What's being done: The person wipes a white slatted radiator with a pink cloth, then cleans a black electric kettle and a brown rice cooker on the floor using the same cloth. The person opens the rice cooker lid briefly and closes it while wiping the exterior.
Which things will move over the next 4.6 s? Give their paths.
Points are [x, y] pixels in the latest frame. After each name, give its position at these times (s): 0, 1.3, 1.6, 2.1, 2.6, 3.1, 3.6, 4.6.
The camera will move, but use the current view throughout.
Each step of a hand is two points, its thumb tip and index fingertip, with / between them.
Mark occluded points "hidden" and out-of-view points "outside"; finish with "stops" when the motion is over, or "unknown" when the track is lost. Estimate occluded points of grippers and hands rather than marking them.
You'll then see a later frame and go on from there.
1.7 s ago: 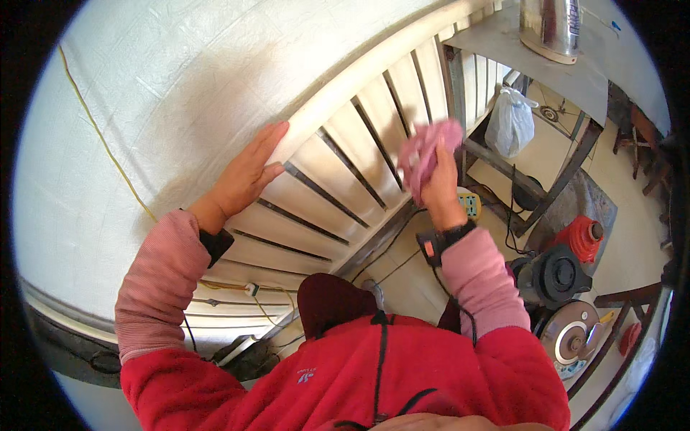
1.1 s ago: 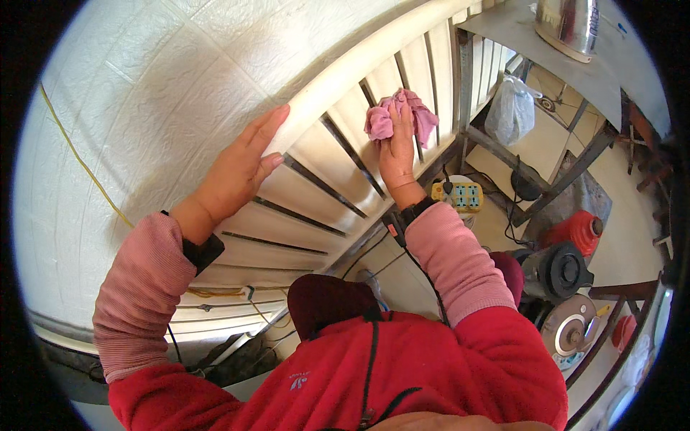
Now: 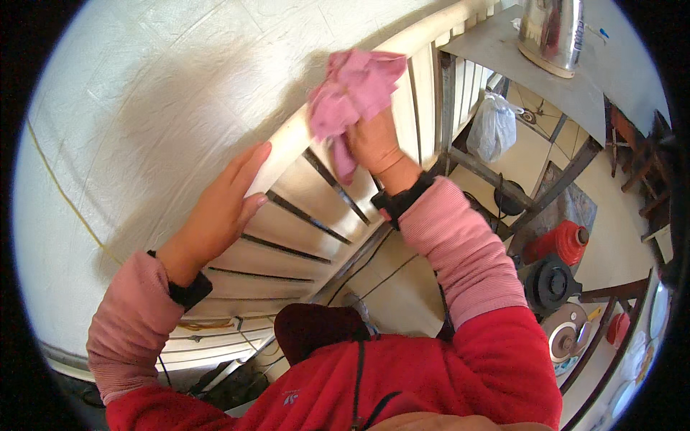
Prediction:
pink cloth: [353, 92] [405, 50] [254, 136] [383, 80] [360, 153] [351, 122] [389, 171] [406, 159]
left hand: [258, 199]/[268, 146] [268, 205]/[259, 149] [268, 201]/[255, 153] [269, 201]/[247, 170] [272, 193]/[250, 166] [266, 193]/[251, 165] [245, 207]/[232, 174] [236, 207]/[225, 172]
right hand: [345, 106]/[338, 80] [397, 20]/[396, 18] [259, 163]/[259, 149] [378, 24]/[386, 30] [348, 169]/[360, 139] [331, 149]/[346, 115] [374, 179]/[382, 161] [389, 170]/[387, 169]

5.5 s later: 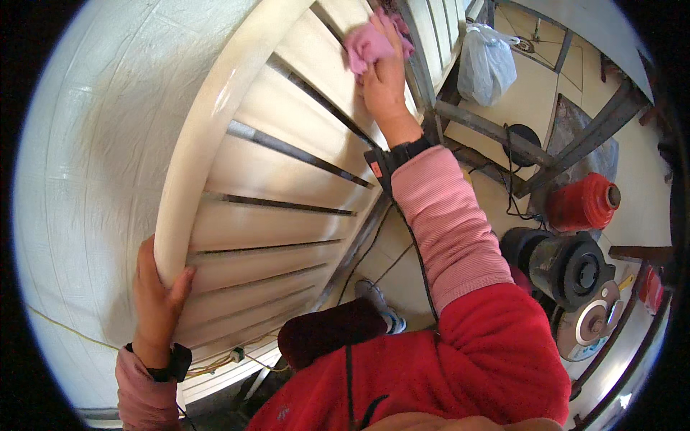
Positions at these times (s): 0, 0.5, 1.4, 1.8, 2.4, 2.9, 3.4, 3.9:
pink cloth: [374, 43] [371, 72] [195, 233] [263, 83] [172, 254] [176, 277] [176, 247] [271, 284]
left hand: [183, 270]/[158, 235] [191, 263]/[163, 230] [193, 251]/[171, 230] [179, 265]/[139, 240] [154, 355]/[157, 354] stops
right hand: [364, 59]/[369, 28] [357, 88]/[357, 75] [210, 236]/[166, 228] [225, 54]/[234, 41] [164, 256]/[156, 233] [173, 272]/[164, 259] [166, 247]/[152, 222] [272, 292]/[255, 282]

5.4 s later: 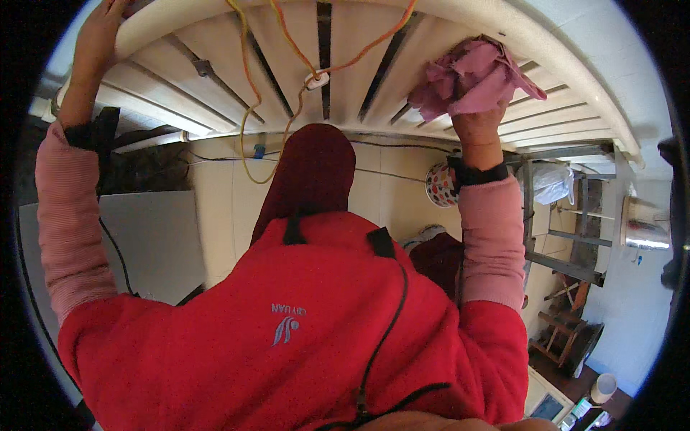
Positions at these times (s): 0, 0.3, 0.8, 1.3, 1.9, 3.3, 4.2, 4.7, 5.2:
pink cloth: [472, 81] [442, 103] [420, 122] [392, 141] [369, 154] [347, 149] [350, 148] [350, 147] [325, 153]
right hand: [447, 70]/[469, 47] [429, 98]/[437, 76] [408, 127]/[408, 109] [378, 149]/[380, 140] [373, 150]/[369, 142] [355, 148]/[355, 131] [353, 144]/[354, 131] [357, 133]/[352, 139] [332, 139]/[326, 131]

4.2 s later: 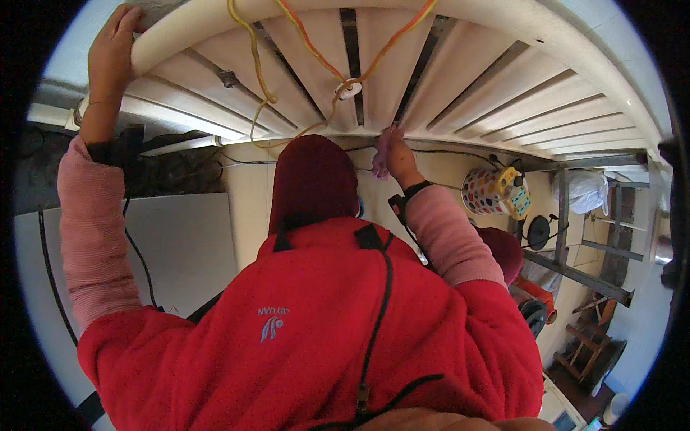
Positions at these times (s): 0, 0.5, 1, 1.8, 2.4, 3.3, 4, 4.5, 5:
pink cloth: [384, 153] [384, 152] [358, 159] [357, 152] [368, 158] [425, 163] [428, 164] [396, 155] [418, 184]
left hand: [133, 31]/[138, 9] [130, 36]/[138, 8] [127, 40]/[134, 12] [147, 28]/[134, 21] [134, 24]/[140, 7] [128, 26]/[131, 19] [129, 25]/[134, 15] [130, 32]/[135, 14] [130, 13]/[138, 8]
right hand: [387, 150]/[388, 136] [390, 138]/[386, 143] [365, 144]/[359, 136] [354, 151]/[362, 142] [400, 145]/[393, 144] [437, 139]/[446, 126] [437, 142]/[439, 133] [412, 145]/[419, 126] [422, 159]/[421, 158]

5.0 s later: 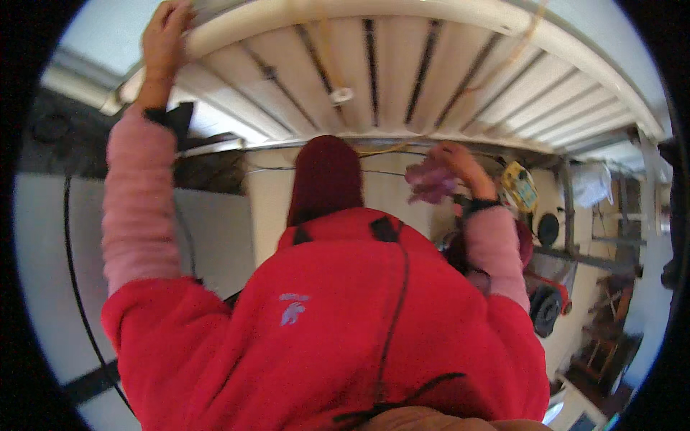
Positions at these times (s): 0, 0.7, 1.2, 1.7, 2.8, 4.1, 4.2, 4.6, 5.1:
pink cloth: [431, 179] [161, 157] [282, 192] [305, 146] [327, 147] [288, 171] [256, 157] [279, 165] [252, 156]
left hand: [179, 11]/[185, 8] [104, 137]/[128, 97] [268, 161]/[265, 158] [306, 143]/[298, 132] [332, 144]/[328, 136] [266, 156]/[264, 149] [252, 151]/[249, 146] [263, 149]/[259, 141] [247, 151]/[255, 137]
right hand: [434, 156]/[432, 156] [518, 29]/outside [589, 42]/[586, 33] [592, 43]/[591, 39] [589, 43]/[588, 38] [594, 44]/[589, 38] [595, 46]/[591, 41] [594, 44]/[589, 41] [590, 70]/[591, 59]

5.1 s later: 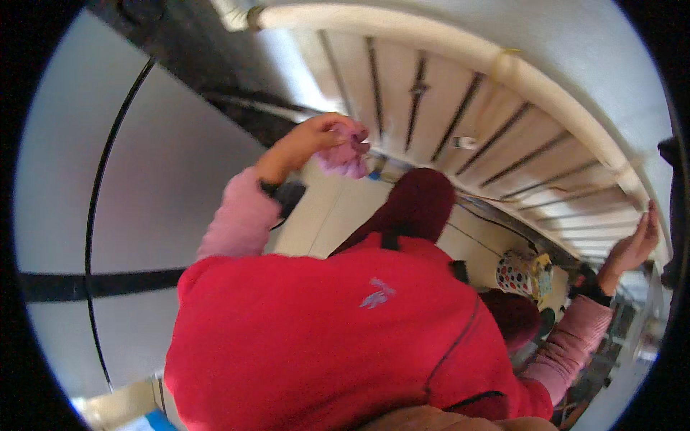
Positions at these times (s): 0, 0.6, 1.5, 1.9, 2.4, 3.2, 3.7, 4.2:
pink cloth: [344, 151] [554, 260] [649, 222] [653, 223] [603, 157] [569, 357] outside outside
left hand: [343, 144]/[354, 134] [591, 251]/[615, 229] [563, 126]/[573, 103] [569, 132]/[575, 105] [570, 126]/[576, 102] [566, 111]/[574, 89] [560, 88]/[566, 72] [552, 70]/[558, 56]
right hand: [644, 213]/[648, 203] [551, 268]/[576, 239] [663, 211]/[665, 205] [664, 210]/[666, 207] [615, 144]/[617, 144] [588, 374]/[592, 359] outside outside

